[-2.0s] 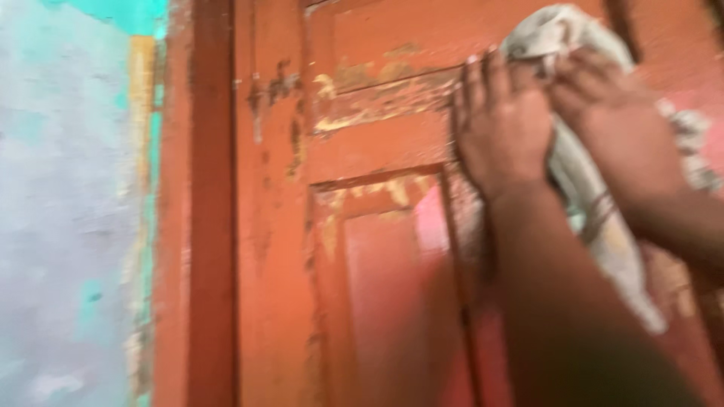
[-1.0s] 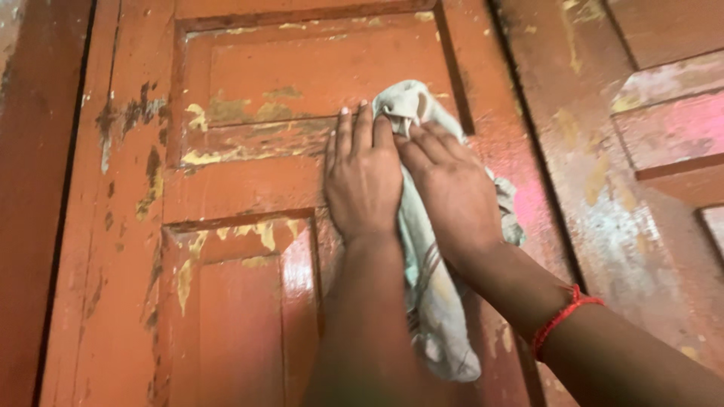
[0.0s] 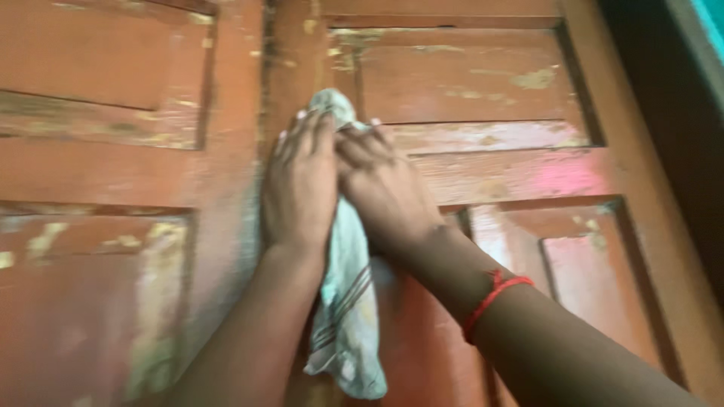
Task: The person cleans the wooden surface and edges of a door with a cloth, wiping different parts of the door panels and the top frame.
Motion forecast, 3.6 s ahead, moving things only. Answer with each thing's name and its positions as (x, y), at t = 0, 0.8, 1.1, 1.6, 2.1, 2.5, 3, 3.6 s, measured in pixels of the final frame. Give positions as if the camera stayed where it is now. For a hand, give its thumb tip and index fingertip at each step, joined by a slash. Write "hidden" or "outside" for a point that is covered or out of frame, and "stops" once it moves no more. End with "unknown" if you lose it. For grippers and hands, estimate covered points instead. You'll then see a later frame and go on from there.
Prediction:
pale grey-white cleaning cloth: (347, 243) outside (723, 36) (721, 73) (699, 23) (692, 7) (707, 38) outside
left hand: (325, 146)/(324, 120) (685, 113)/(676, 87) outside/(716, 46) (720, 119)/(686, 85) (659, 71)/(661, 30) (656, 59)/(657, 51) (699, 76)/(673, 58) outside
right hand: (351, 181)/(336, 146) outside/(722, 75) (661, 94)/(688, 47) (702, 102)/(715, 69) (671, 56)/(701, 24) (672, 48)/(695, 16) (690, 66)/(708, 50) outside

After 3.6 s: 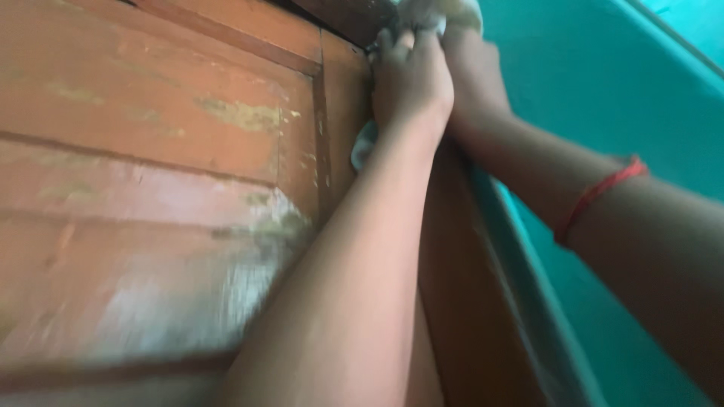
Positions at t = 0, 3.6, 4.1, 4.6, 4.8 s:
pale grey-white cleaning cloth: (430, 17) (444, 68) (441, 71) (408, 53) (399, 63)
left hand: (426, 19)/(404, 17) (409, 39)/(405, 42) (403, 27)/(398, 29) (406, 70)/(402, 43) (411, 97)/(406, 68)

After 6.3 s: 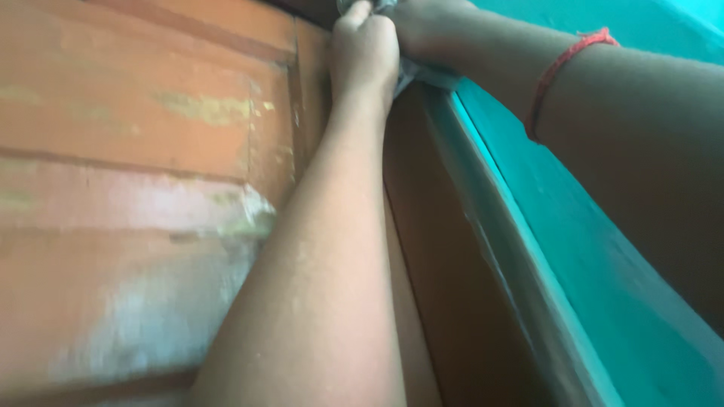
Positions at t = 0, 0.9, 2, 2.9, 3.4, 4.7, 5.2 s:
pale grey-white cleaning cloth: (379, 6) outside outside outside outside outside (362, 195)
left hand: (374, 25)/outside (377, 22)/outside (377, 5)/outside (376, 2)/outside (379, 10)/outside (386, 33)/(377, 8) (405, 116)/(393, 96)
right hand: (378, 36)/(381, 30) (369, 26)/(375, 25) (369, 3)/(382, 7) outside/(389, 13) outside/(390, 10) (405, 33)/(409, 27) unknown

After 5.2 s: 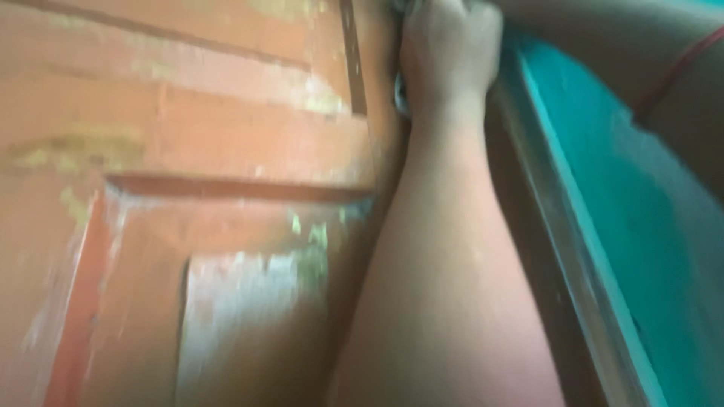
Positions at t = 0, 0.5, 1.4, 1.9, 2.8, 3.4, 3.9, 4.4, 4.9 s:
pale grey-white cleaning cloth: (402, 90) (424, 27) (474, 27) (471, 54) (522, 170) (551, 297) (474, 119) (505, 166) (561, 297)
left hand: (450, 3)/outside (483, 53)/(456, 16) (496, 81)/(458, 42) (494, 119)/(463, 78) (552, 265)/(503, 206) outside/(525, 321) (516, 231)/(478, 170) (548, 313)/(501, 228) outside/(543, 329)

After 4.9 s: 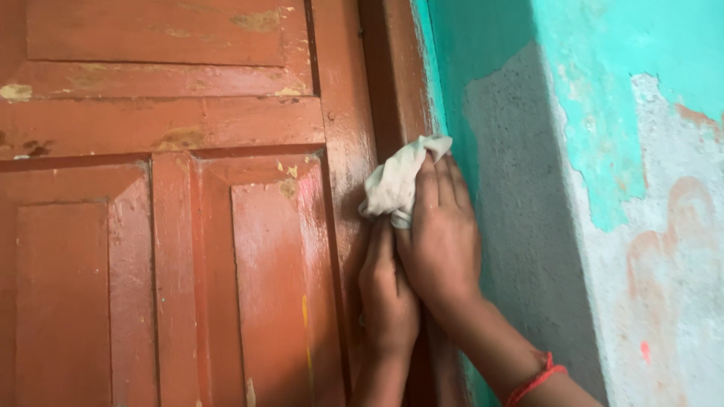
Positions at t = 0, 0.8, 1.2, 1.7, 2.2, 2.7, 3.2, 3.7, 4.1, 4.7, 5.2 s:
pale grey-white cleaning cloth: (398, 183) (410, 261) (414, 298) (422, 345) (422, 352) (388, 170) outside outside outside outside outside
left hand: (404, 237)/(389, 199) (408, 313)/(397, 276) (411, 348)/(398, 312) (419, 391)/(404, 351) (427, 402)/(408, 356) (389, 230)/(379, 191) (369, 49)/(359, 6) outside outside outside outside
right hand: (404, 205)/(432, 153) (410, 282)/(441, 233) (414, 317)/(446, 269) (420, 361)/(450, 313) (415, 372)/(453, 319) (390, 193)/(420, 151) (370, 12)/outside outside outside outside outside

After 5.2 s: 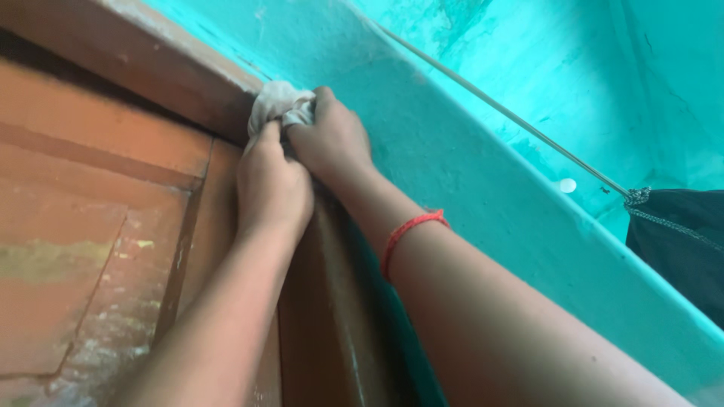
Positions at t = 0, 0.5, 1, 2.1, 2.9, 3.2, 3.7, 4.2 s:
pale grey-white cleaning cloth: (281, 109) (283, 109) (281, 104) (306, 190) outside hidden outside (107, 368)
left hand: (284, 150)/(283, 119) (292, 145)/(294, 128) (290, 140)/(283, 120) (277, 278)/(275, 234) unknown
right hand: (291, 116)/(313, 105) (296, 114)/(315, 112) (279, 114)/(317, 105) (312, 223)/(350, 195) unknown

